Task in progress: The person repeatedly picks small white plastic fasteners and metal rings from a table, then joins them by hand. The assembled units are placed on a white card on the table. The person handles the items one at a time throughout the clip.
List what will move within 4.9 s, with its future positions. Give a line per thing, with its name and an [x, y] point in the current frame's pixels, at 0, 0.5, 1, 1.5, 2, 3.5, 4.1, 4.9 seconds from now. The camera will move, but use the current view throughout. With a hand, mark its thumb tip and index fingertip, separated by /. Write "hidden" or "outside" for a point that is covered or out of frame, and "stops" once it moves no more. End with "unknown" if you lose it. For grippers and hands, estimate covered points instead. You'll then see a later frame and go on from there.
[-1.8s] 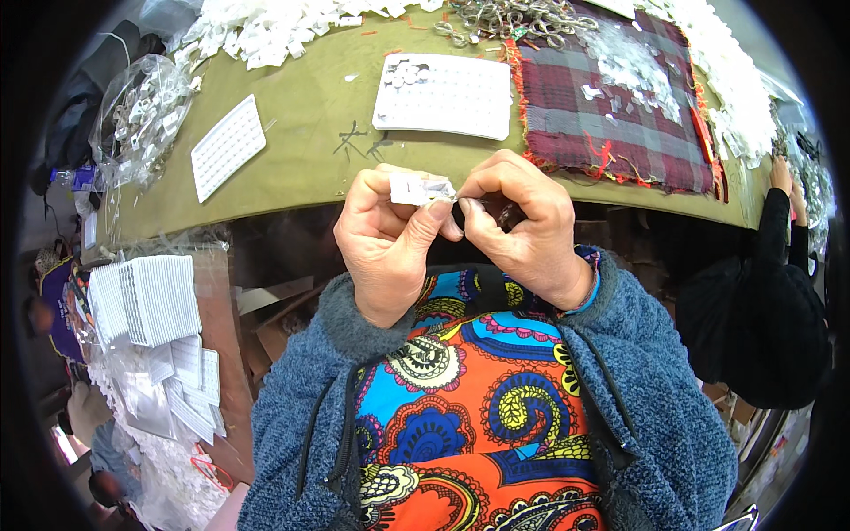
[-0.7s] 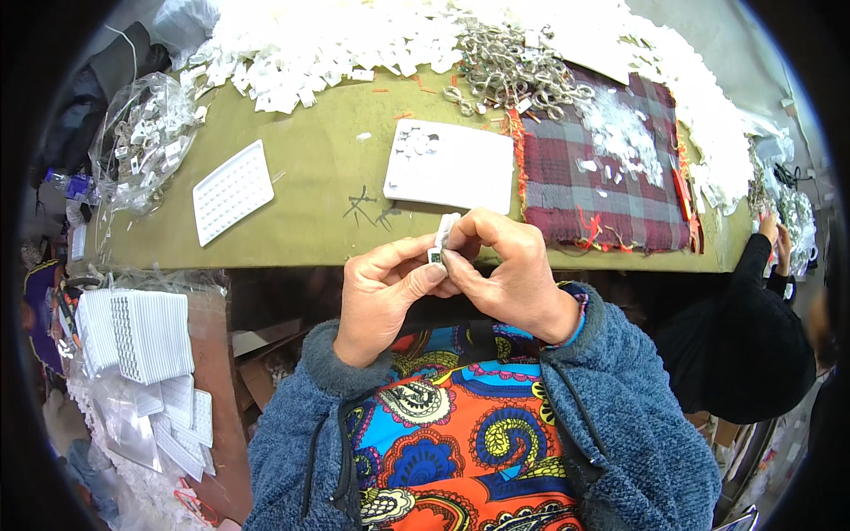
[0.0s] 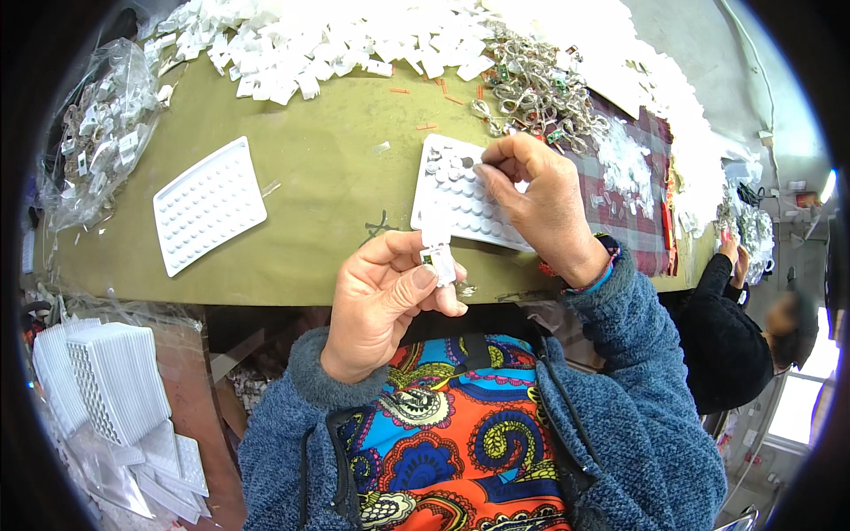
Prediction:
white hinged plastic case: [437, 248] [429, 229] [451, 249] [405, 264] [407, 264] [488, 287] [499, 317] [533, 304]
metal key clasp with circuit board: [466, 288] [468, 270] [480, 299] [453, 312] [454, 307] [500, 333] [505, 366] hidden
small silver button cell: [469, 162] [473, 190] [458, 268] hidden hidden hidden hidden hidden
left hand: [422, 270]/[436, 238] [410, 249]/[432, 227] [428, 269]/[446, 243] [413, 282]/[419, 260] [414, 282]/[419, 255] [489, 303]/[492, 298] [479, 307]/[499, 300] [528, 317]/[526, 296]
right hand: [482, 172]/[486, 158] [484, 202]/[488, 190] [487, 266]/[476, 236] [484, 202]/[488, 165] [457, 174]/[456, 148] [485, 283]/[488, 278] [502, 340]/[514, 315] [535, 321]/[552, 301]

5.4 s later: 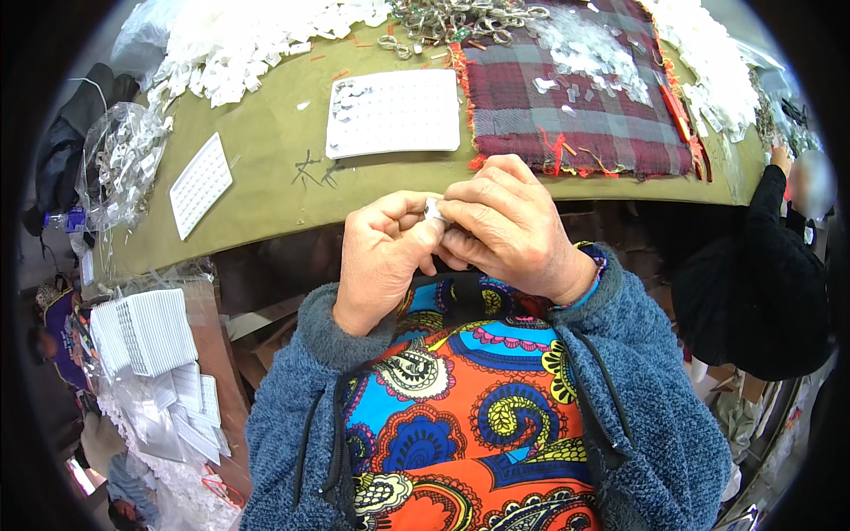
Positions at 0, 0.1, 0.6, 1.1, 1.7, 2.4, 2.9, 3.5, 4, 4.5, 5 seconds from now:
white hinged plastic case: [433, 211] [433, 210] [432, 204] [435, 205] [398, 214] [400, 207] [352, 193] [309, 175] [296, 181] [283, 187] [293, 182]
white hinged plastic case: hidden hidden hidden hidden hidden hidden hidden [342, 46] [300, 152] [291, 174] [311, 159]
metal key clasp with circuit board: hidden hidden hidden hidden hidden hidden hidden hidden [364, 37] [406, 47] [397, 34]
left hand: [438, 218]/[451, 206] [440, 222]/[447, 209] [415, 191]/[442, 185] [417, 193]/[443, 186] [375, 210]/[397, 192] [389, 203]/[393, 187] [337, 190]/[352, 176] [288, 163]/[316, 152] [291, 168]/[313, 158] [283, 182]/[304, 165] [306, 169]/[324, 146]
right hand: [455, 235]/[451, 207] [452, 235]/[454, 212] [504, 175]/[512, 167] [566, 113]/[567, 105] [416, 204]/[411, 192] [420, 208]/[415, 190] [383, 93]/[381, 87] [361, 46]/[357, 42] [340, 174]/[324, 164] [441, 52]/[429, 44] [434, 26]/[426, 18]

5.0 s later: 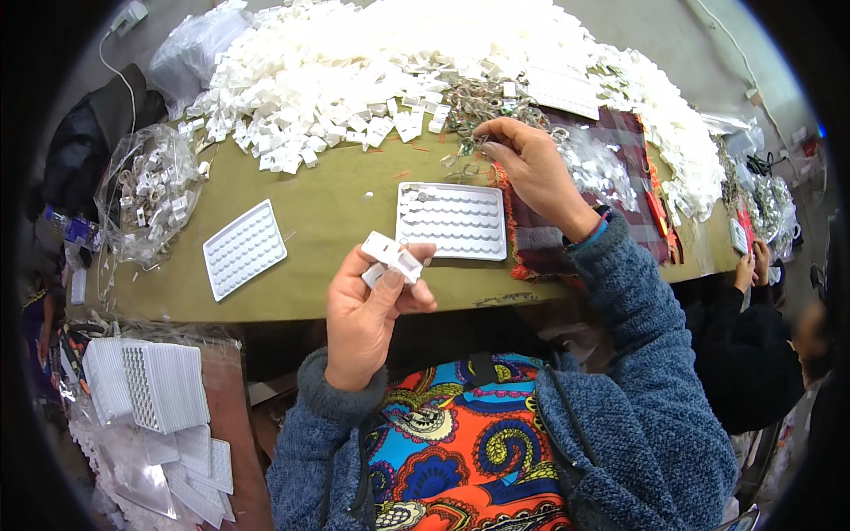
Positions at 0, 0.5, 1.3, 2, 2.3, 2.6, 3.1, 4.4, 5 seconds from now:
white hinged plastic case: [373, 275] [430, 271] [425, 284] [429, 303] [427, 308] [425, 310] [420, 305] [425, 310] [358, 288]
white hinged plastic case: [392, 256] [451, 252] [448, 260] [451, 283] [449, 289] [449, 293] [437, 285] [440, 291] [376, 262]
metal key clasp with circuit board: [466, 153] [492, 103] [493, 252] [530, 343] [520, 347] [523, 346] hidden [495, 354] [414, 288]
left hand: [391, 266]/[402, 246] [453, 260]/[459, 238] [451, 275]/[452, 248] [457, 296]/[454, 282] [447, 297]/[454, 288] [449, 301]/[453, 293] [448, 297]/[445, 281] [437, 299]/[450, 284] [366, 278]/[377, 263]
right hand: [488, 145]/[480, 135] [490, 83]/[484, 75] [487, 229]/[470, 213] [487, 292]/[481, 286] [471, 298]/[472, 297] [470, 307]/[466, 304] [464, 307]/[469, 299] [469, 313]/[469, 316] [423, 248]/[416, 236]

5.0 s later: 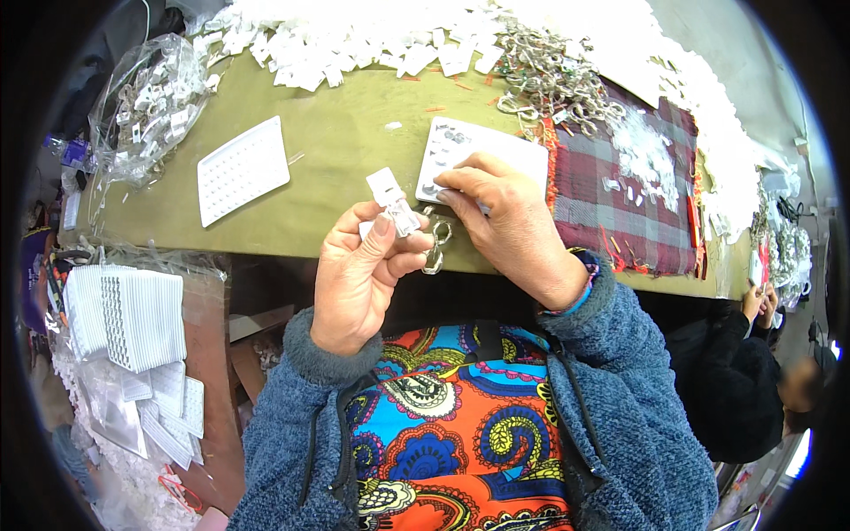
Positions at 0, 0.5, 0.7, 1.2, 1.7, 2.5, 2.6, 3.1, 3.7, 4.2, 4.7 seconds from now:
white hinged plastic case: [367, 230] [374, 234] [374, 234] [374, 233] [373, 230] [414, 256] [414, 256] [403, 251] [392, 247] [406, 246] [431, 274]
white hinged plastic case: [393, 202] [403, 210] [403, 210] [403, 211] [401, 206] [450, 232] [452, 235] [442, 233] [421, 231] [437, 228] [470, 246]
metal key clasp with circuit board: [437, 242] [434, 243] [434, 244] [435, 243] [434, 243] hidden hidden hidden [454, 263] hidden hidden
small silver button cell: hidden hidden hidden [464, 183] [464, 183] [464, 183] [464, 183] [465, 183] [466, 183] [449, 248] hidden
left hand: [378, 219]/[394, 204] [392, 226]/[408, 209] [392, 226]/[408, 209] [390, 226]/[410, 205] [389, 222]/[404, 204] [434, 246]/[447, 226] [432, 246]/[449, 226] [415, 242]/[435, 224] [419, 240]/[432, 227] [421, 239]/[437, 223] [451, 264]/[468, 251]
right hand: [450, 195]/[445, 180] [474, 181]/[475, 171] [464, 160]/[456, 149] [486, 146]/[485, 131] [489, 140]/[479, 131] [470, 250]/[470, 237] [475, 250]/[475, 237] [465, 237]/[451, 199] [480, 189]/[478, 173] [462, 245]/[464, 230] [482, 292]/[482, 271]

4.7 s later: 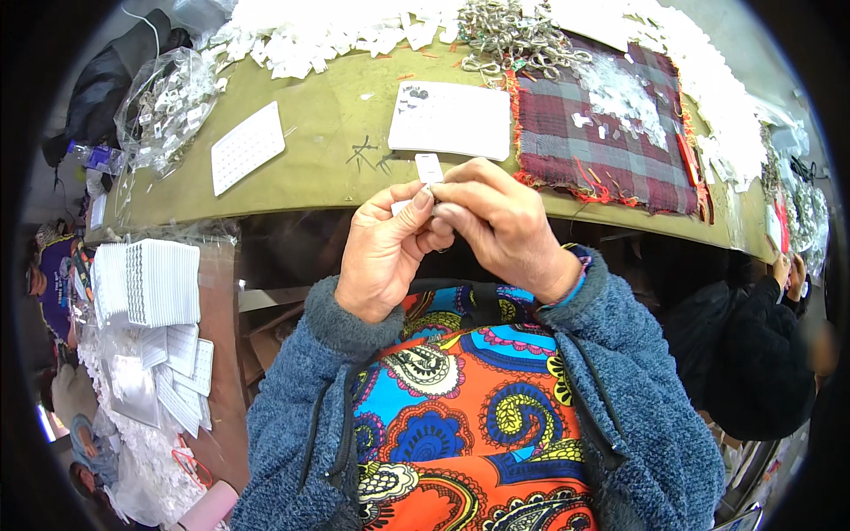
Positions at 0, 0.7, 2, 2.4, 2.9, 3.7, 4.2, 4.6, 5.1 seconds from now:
white hinged plastic case: [400, 207] [422, 215] hidden hidden hidden [397, 197] [366, 187] hidden hidden
white hinged plastic case: [430, 175] [461, 204] [497, 220] [523, 223] [506, 221] [433, 186] [403, 175] [373, 206] [388, 190]
metal key clasp with circuit board: hidden [481, 231] hidden [541, 239] [523, 230] hidden hidden hidden hidden
left hand: [416, 195]/[434, 185] [456, 217]/[460, 214] [480, 197]/[490, 203] [513, 198]/[521, 212] [495, 197]/[507, 209] [419, 182]/[438, 177] [385, 165]/[407, 158] [375, 161]/[389, 173] [378, 145]/[402, 152]
right hand: [444, 216]/[440, 193] [476, 183]/[466, 172] [504, 253]/[517, 217] [625, 161]/[628, 156] [606, 136]/[605, 128] [451, 186]/[447, 176] [426, 123]/[427, 121] [428, 47]/[435, 41] [442, 31]/[425, 20]

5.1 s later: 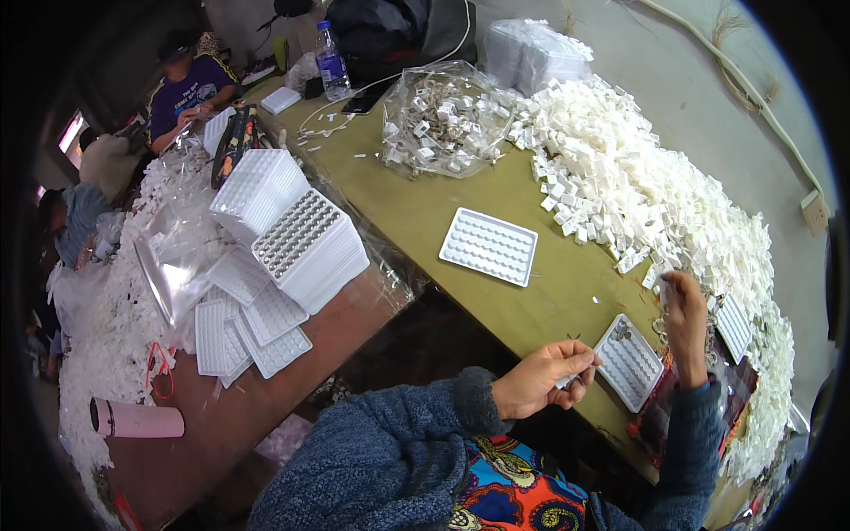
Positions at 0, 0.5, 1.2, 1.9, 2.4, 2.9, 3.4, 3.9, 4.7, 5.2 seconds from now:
white hinged plastic case: [663, 285] [573, 419] [585, 401] [604, 436] [609, 418] [601, 409] [602, 411] [603, 411] [605, 424] [603, 406]
metal key clasp with circuit board: hidden [679, 333] [653, 333] [640, 425] [644, 445] [668, 453] [638, 440] [631, 444] [638, 457] [625, 449]
left hand: [586, 349]/[593, 364] [576, 423]/[576, 427] [583, 411]/[586, 409] [595, 451]/[607, 434] [609, 437]/[610, 425] [605, 423]/[602, 412] [601, 418]/[605, 410] [602, 419]/[606, 411] [610, 436]/[606, 421] [600, 405]/[605, 408]
right hand: [664, 291]/[663, 274] [588, 435]/[587, 425] [656, 352]/[658, 348] [619, 446]/[622, 437] [618, 435]/[625, 424] [674, 431]/[670, 422] [614, 429]/[610, 425] [599, 434]/[614, 432] [612, 443]/[617, 443] [613, 433]/[618, 424]

